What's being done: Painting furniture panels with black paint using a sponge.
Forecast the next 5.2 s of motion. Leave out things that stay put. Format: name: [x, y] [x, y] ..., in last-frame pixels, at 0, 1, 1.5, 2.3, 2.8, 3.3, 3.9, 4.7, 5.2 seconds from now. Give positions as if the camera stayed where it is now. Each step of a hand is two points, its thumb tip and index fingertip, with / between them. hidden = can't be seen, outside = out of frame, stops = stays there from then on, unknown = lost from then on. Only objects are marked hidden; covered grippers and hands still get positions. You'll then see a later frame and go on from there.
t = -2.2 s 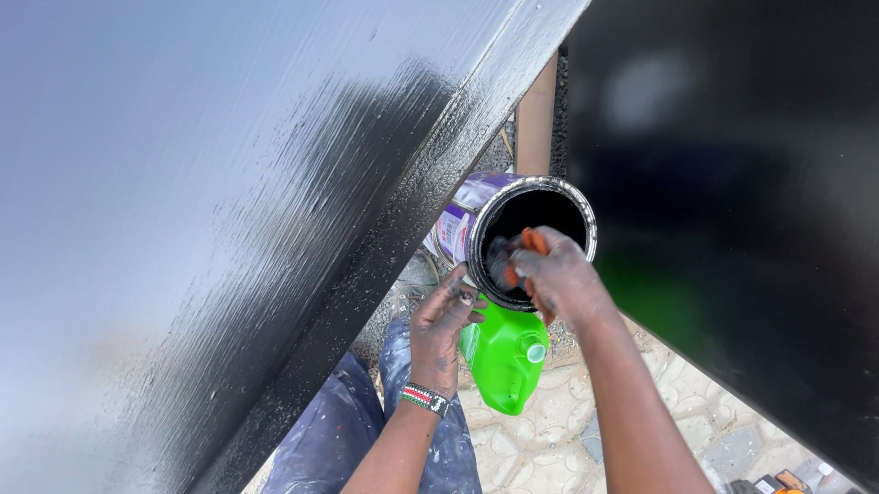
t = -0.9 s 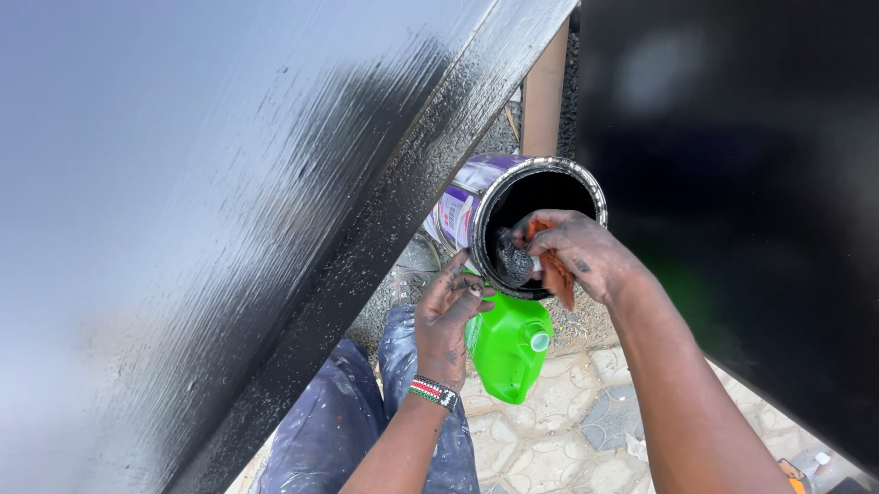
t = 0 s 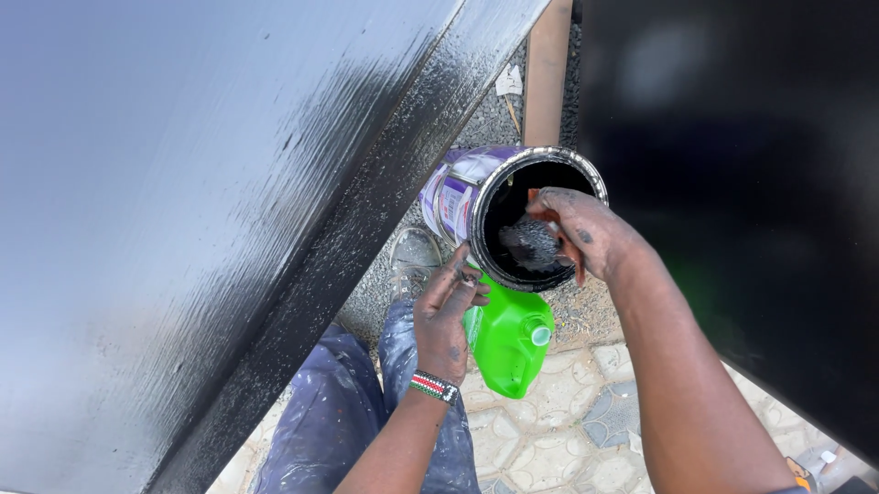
orange sponge pad soaked in black paint: [536, 244] [526, 241] [621, 287] [227, 245] hidden outside outside [183, 211] outside
left hand: [472, 278]/[466, 248] [464, 275]/[470, 248] [513, 380]/[530, 341] unknown
right hand: [538, 204]/[531, 223] [532, 211]/[514, 220] [655, 243]/[608, 231] [241, 195]/[237, 136] unknown

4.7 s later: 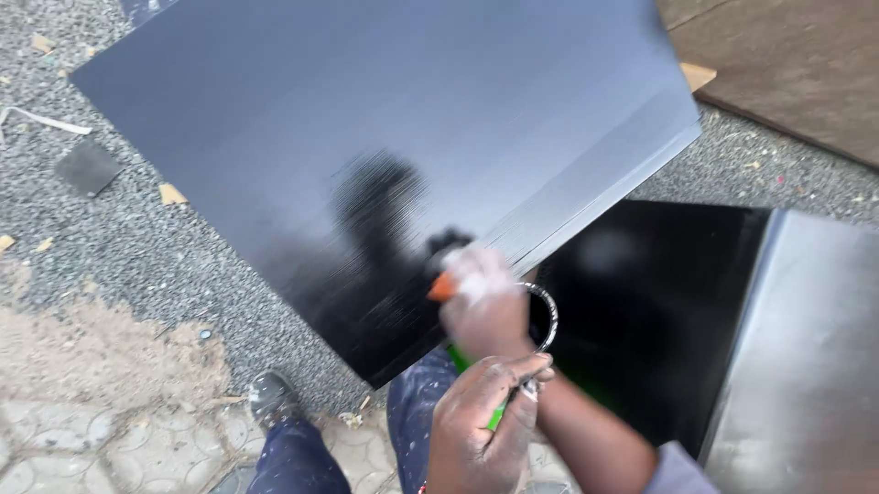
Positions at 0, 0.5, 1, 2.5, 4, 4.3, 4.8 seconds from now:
orange sponge pad soaked in black paint: [446, 272] [676, 73] [261, 433] [506, 323] [507, 328] [499, 344] [512, 327]
left hand: [533, 385]/[543, 359] [533, 343]/[540, 321] [480, 448]/[495, 421] [493, 381]/[483, 352] [482, 377]/[473, 354] stops
right hand: [459, 295]/[449, 262] [682, 71]/[696, 65] [284, 440]/[280, 422] [514, 313]/[516, 315] [514, 324]/[510, 321] [509, 334]/[505, 331] [519, 325]/[516, 325]

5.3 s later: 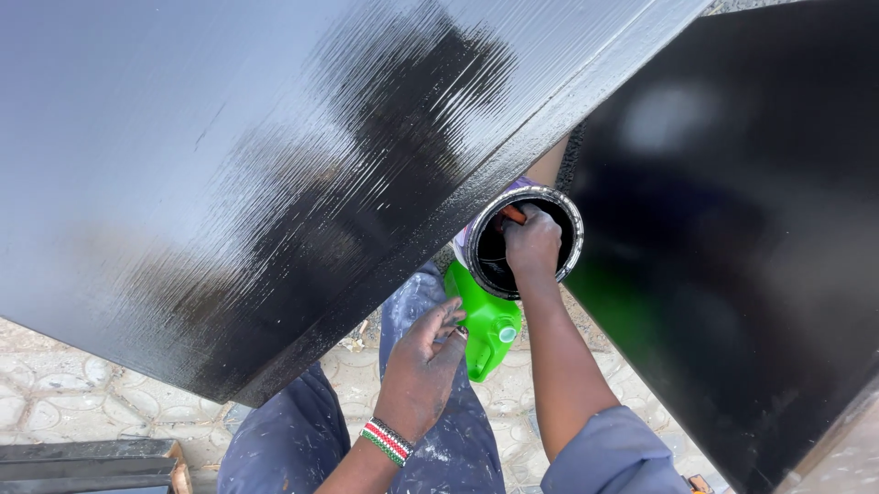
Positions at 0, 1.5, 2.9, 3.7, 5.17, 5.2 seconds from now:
orange sponge pad soaked in black paint: [510, 220] [516, 255] outside [313, 169] outside outside
left hand: [463, 336]/[457, 300] [452, 361]/[453, 325] [430, 396]/[460, 337] outside/[433, 423] outside/[521, 380] outside/[536, 424]
right hand: [512, 220]/[517, 206] [535, 250]/[524, 250] outside [355, 191]/[339, 156] outside outside

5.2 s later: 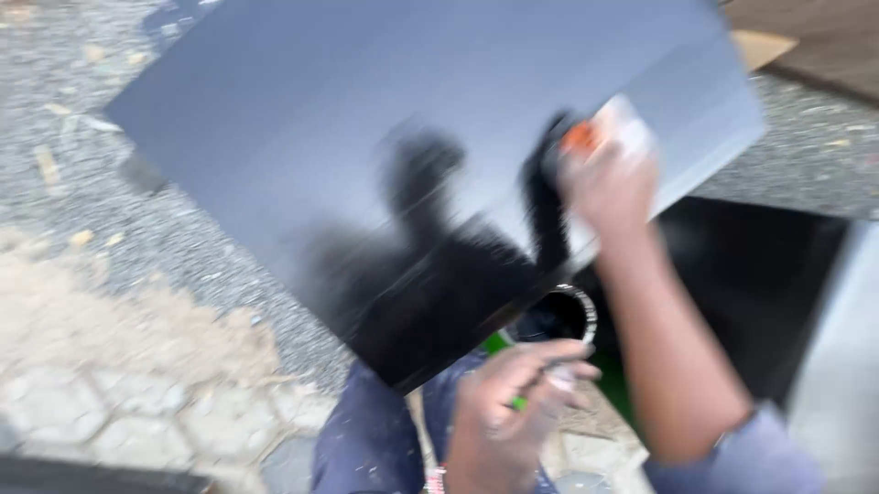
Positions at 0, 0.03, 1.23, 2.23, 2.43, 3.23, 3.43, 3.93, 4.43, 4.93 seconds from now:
orange sponge pad soaked in black paint: [571, 145] [518, 186] [535, 305] [530, 340] [537, 338] [531, 336] [568, 331] [517, 150] [443, 221] [498, 186]
left hand: [568, 373]/[578, 350] [575, 385]/[585, 359] [527, 396]/[513, 356] [519, 399]/[510, 370] [520, 399]/[510, 372] [534, 408]/[529, 383] [540, 418]/[543, 393] [548, 402]/[563, 368] [581, 379]/[588, 358] [551, 367]/[565, 340]
right hand: [573, 146]/[584, 142] [518, 192]/[527, 184] [535, 308]/[541, 295] [534, 328]/[527, 327] [538, 319]/[535, 330] [538, 316]/[535, 323] [578, 316]/[564, 310] [533, 141]/[548, 128] [458, 225]/[451, 226] [493, 192]/[502, 185]

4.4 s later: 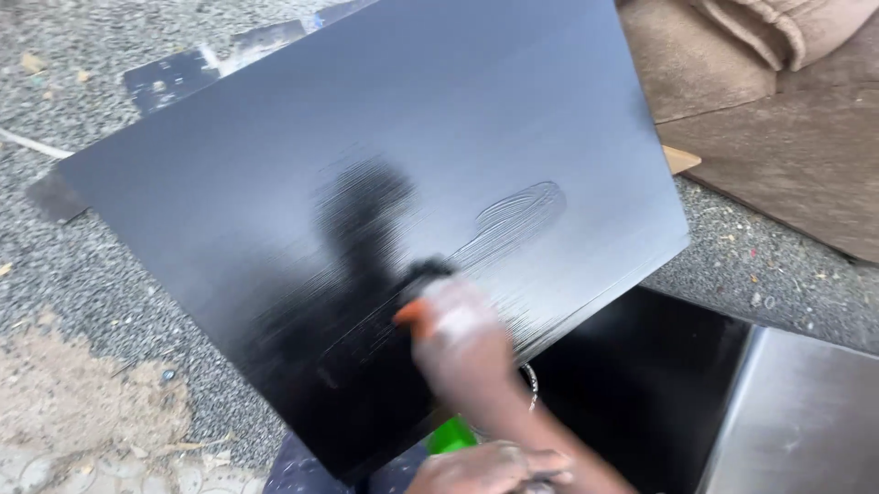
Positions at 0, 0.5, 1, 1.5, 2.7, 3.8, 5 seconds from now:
orange sponge pad soaked in black paint: [416, 305] [470, 273] [640, 166] [223, 447] [699, 107] [503, 408] [472, 398]
left hand: [546, 480]/[552, 456] [523, 474]/[534, 441] [494, 428]/[506, 402] [583, 462]/[583, 440] [513, 397]/[522, 371] [495, 480]/[490, 435] [474, 481]/[473, 442]
right hand: [431, 309]/[424, 310] [464, 278]/[473, 272] [634, 157]/[616, 174] [256, 447]/[252, 437] [677, 116]/[674, 118] [504, 411]/[513, 397] [483, 390]/[480, 386]

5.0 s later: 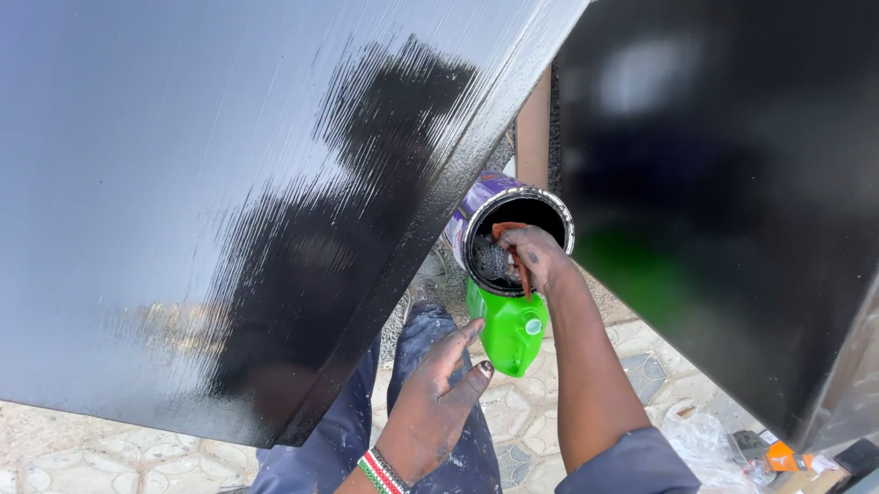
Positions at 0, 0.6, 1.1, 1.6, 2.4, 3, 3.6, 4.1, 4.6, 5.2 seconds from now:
orange sponge pad soaked in black paint: [497, 257] [587, 258] outside outside [11, 176] outside outside outside outside [554, 278]
left hand: [485, 374]/[478, 323] [463, 439]/[488, 394] [111, 442]/[185, 349] [163, 409]/[205, 318] outside unknown
right hand: [506, 242]/[503, 239] [600, 202]/[579, 209] outside [32, 275]/[29, 277] [32, 181]/[57, 175] outside outside outside outside [545, 268]/[560, 254]

